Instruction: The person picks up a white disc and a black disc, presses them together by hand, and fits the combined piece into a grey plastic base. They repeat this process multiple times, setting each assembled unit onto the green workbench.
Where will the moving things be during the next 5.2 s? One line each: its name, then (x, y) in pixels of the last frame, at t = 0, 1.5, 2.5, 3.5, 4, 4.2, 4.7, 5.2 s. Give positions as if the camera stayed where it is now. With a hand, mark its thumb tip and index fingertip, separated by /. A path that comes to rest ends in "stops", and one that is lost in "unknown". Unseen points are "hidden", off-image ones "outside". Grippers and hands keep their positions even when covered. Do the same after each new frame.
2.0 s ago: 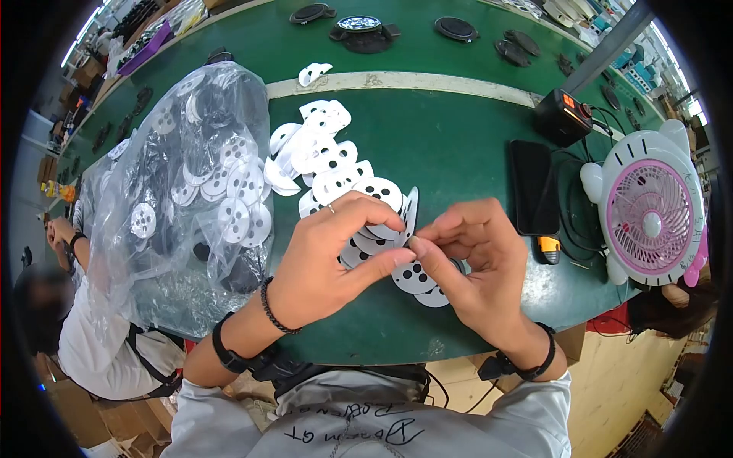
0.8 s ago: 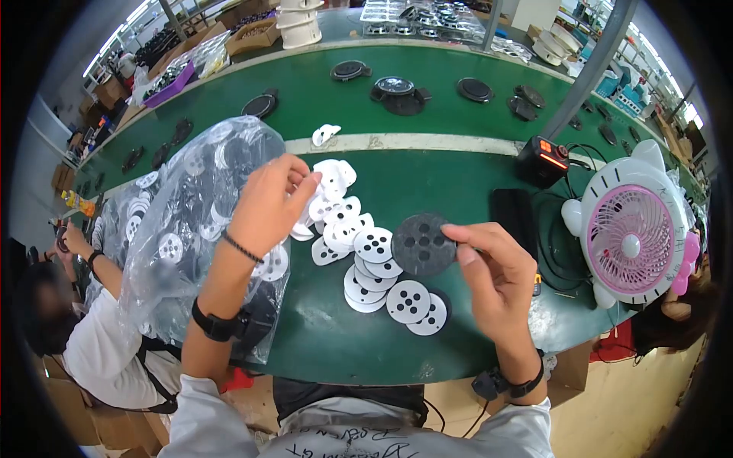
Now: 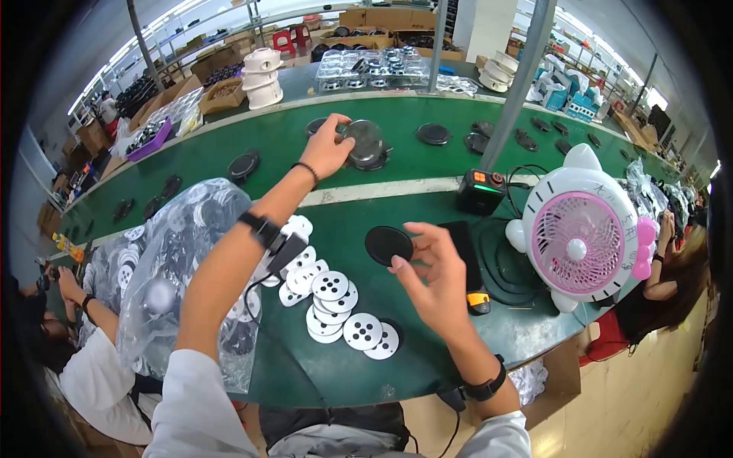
black adhesive disc: (388, 245) (334, 321) (326, 309) (277, 203) (318, 169) stops
grey plastic base: (362, 142) (323, 301) (319, 302) (279, 204) (318, 171) stops
curled white backing paper: (282, 195) (282, 195) (282, 195) (289, 196) (292, 196) (287, 215) (281, 221) (281, 221)
white backing paper disc: (362, 331) (362, 331) (362, 331) (362, 331) (362, 331) (362, 331) (354, 333) (334, 292)
left hand: (352, 144)/(346, 126) (299, 316)/(303, 300) (309, 320)/(299, 306) (260, 207)/(261, 202) (293, 202)/(292, 193) (288, 209)/(281, 202) (298, 442)/(309, 414) (336, 301)/(337, 267)
right hand: (397, 260)/(407, 230) (347, 328)/(338, 319) (354, 315)/(341, 297) (370, 277)/(371, 253) (367, 283)/(374, 269) (364, 308)/(372, 287) (361, 325)/(350, 309) (358, 307)/(351, 282)

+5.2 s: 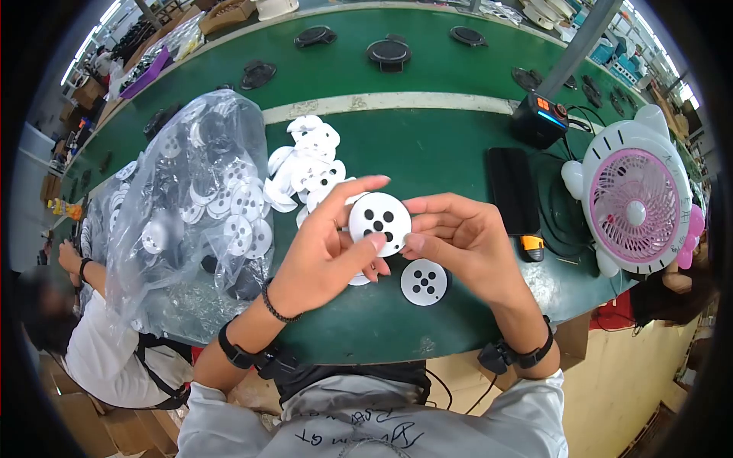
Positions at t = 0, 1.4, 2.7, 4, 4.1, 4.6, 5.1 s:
white backing paper disc: (379, 223) (363, 231) (367, 233) (370, 233) (371, 233) (378, 247) (368, 236)
left hand: (383, 236)/(382, 188) (375, 241)/(366, 211) (379, 244)/(370, 219) (378, 240)/(386, 223) (378, 241)/(388, 225) (371, 253)/(405, 237) (373, 248)/(367, 201)
right hand: (413, 245)/(403, 210) (401, 256)/(388, 213) (402, 252)/(390, 218) (402, 254)/(389, 220) (403, 253)/(390, 221) (405, 260)/(390, 230) (406, 244)/(393, 215)

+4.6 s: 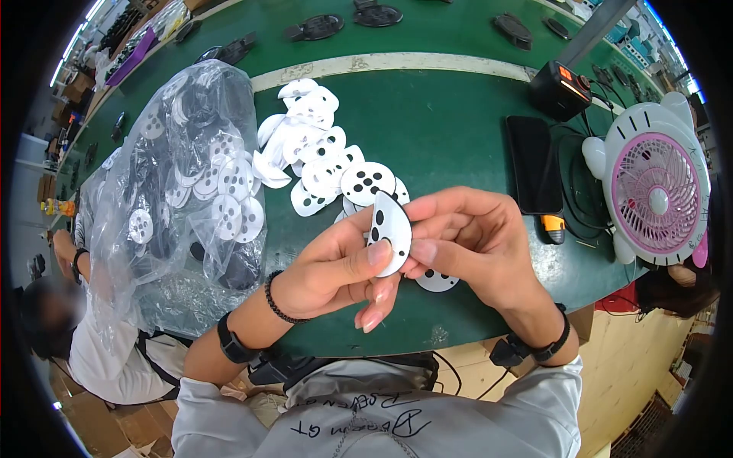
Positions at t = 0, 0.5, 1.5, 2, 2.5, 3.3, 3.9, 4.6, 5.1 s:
white backing paper disc: (389, 232) (376, 218) (374, 222) (375, 223) (376, 227) (394, 219) (292, 96) hidden hidden
black adhesive disc: hidden hidden hidden hidden hidden (410, 218) (419, 200) (464, 170) (430, 238)
grey plastic base: (208, 55) (208, 55) (208, 55) (208, 55) (208, 55) (208, 55) (208, 55) outside (378, 168)
left hand: (381, 241)/(420, 218) (382, 232)/(373, 173) (386, 236)/(381, 194) (389, 233)/(378, 192) (388, 241)/(383, 202) (406, 258)/(388, 210) (287, 76)/(278, 59) (321, 1)/outside (337, 186)/(329, 122)
right hand: (423, 248)/(404, 211) (424, 228)/(407, 192) (415, 246)/(395, 199) (416, 246)/(398, 200) (415, 248)/(397, 203) (412, 241)/(428, 202) (452, 217)/(440, 176) (481, 189)/(484, 135) (454, 252)/(455, 208)

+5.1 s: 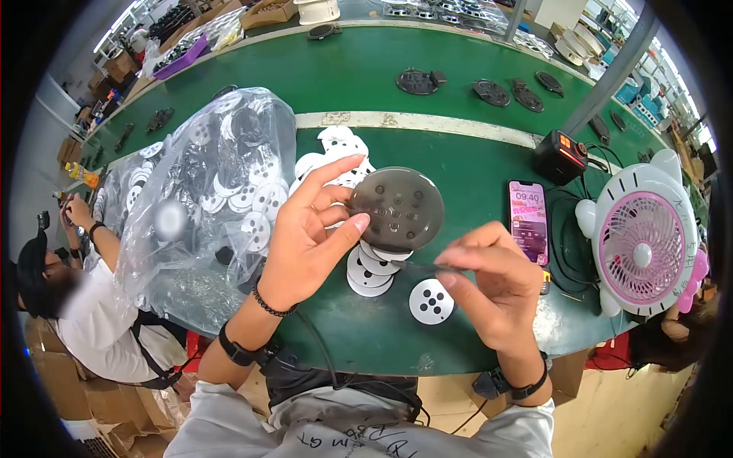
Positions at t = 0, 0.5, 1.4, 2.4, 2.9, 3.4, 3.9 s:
black adhesive disc: (426, 268) (390, 229) (394, 224) (405, 222) (418, 219) (430, 231) (399, 53)
grey plastic base: (396, 210) (401, 227) (408, 226) (406, 222) (416, 220) (431, 231) (400, 55)
left hand: (363, 220)/(363, 171) (370, 249)/(370, 227) (378, 260)/(377, 241) (380, 261)/(371, 240) (386, 262)/(374, 239) (386, 244)/(378, 226) (366, 85)/(354, 87)
right hand: (443, 280)/(445, 246) (436, 273)/(437, 268) (431, 279)/(434, 273) (439, 263)/(429, 242) (443, 251)/(473, 197) (439, 245)/(447, 218) (473, 219)/(473, 197)

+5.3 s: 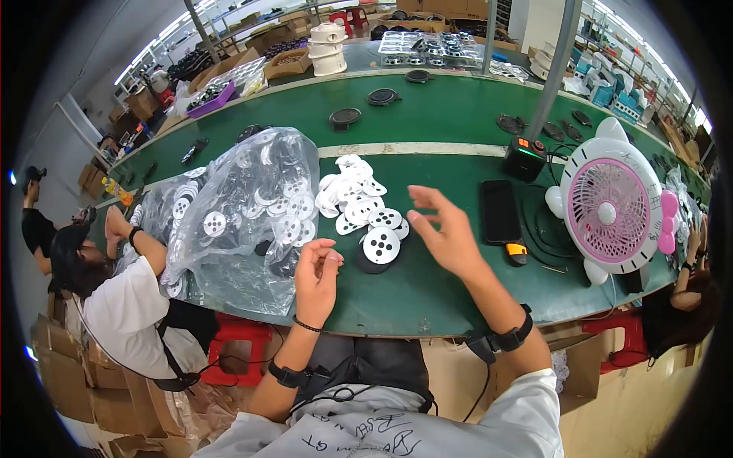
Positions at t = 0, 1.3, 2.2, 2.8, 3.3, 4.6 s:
grey plastic base: (345, 117) (374, 113) (459, 225) (461, 195) stops
pair of grey plastic bases: (253, 132) (253, 132) (253, 132) (253, 132) (253, 132) (361, 115)
left hand: (334, 254)/(332, 245) (383, 124)/(367, 105) (383, 277)/(386, 232) (355, 238)/(354, 203) (354, 240)/(354, 211) (365, 129)/(363, 110)
right hand: (411, 216)/(411, 194) (400, 230)/(404, 220) (446, 239)/(451, 186) (481, 220)/(504, 166) (503, 217)/(533, 174) (473, 190)/(493, 158)

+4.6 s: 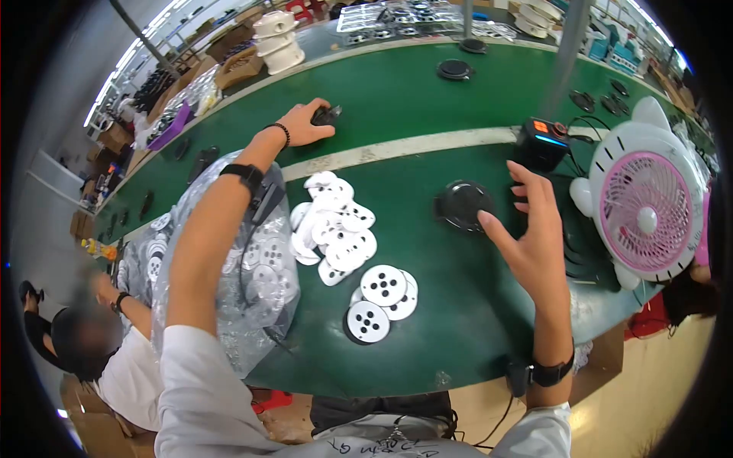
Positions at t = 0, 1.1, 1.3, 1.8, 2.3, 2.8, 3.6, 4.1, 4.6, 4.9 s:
pair of grey plastic bases: (325, 116) (431, 162) stops
pair of grey plastic bases: (205, 160) (205, 160) (205, 160) (205, 160) (205, 160) (233, 133) (366, 86) (426, 197) stops
left hand: (334, 134)/(328, 109) outside/(158, 416) outside/(121, 427) (258, 297)/(254, 259) (317, 237)/(322, 232) (273, 125)/(248, 113) (347, 104)/(357, 84) (436, 193)/(427, 144) (318, 443)/(331, 427) (347, 352)/(336, 307)
right hand: (490, 217)/(515, 167) (466, 241)/(478, 189) (461, 245)/(472, 191) (449, 261)/(454, 207) (427, 244)/(423, 230) (439, 219)/(439, 207) (433, 234)/(436, 223) (459, 218)/(463, 214) (392, 296)/(393, 258) (395, 297)/(387, 275)

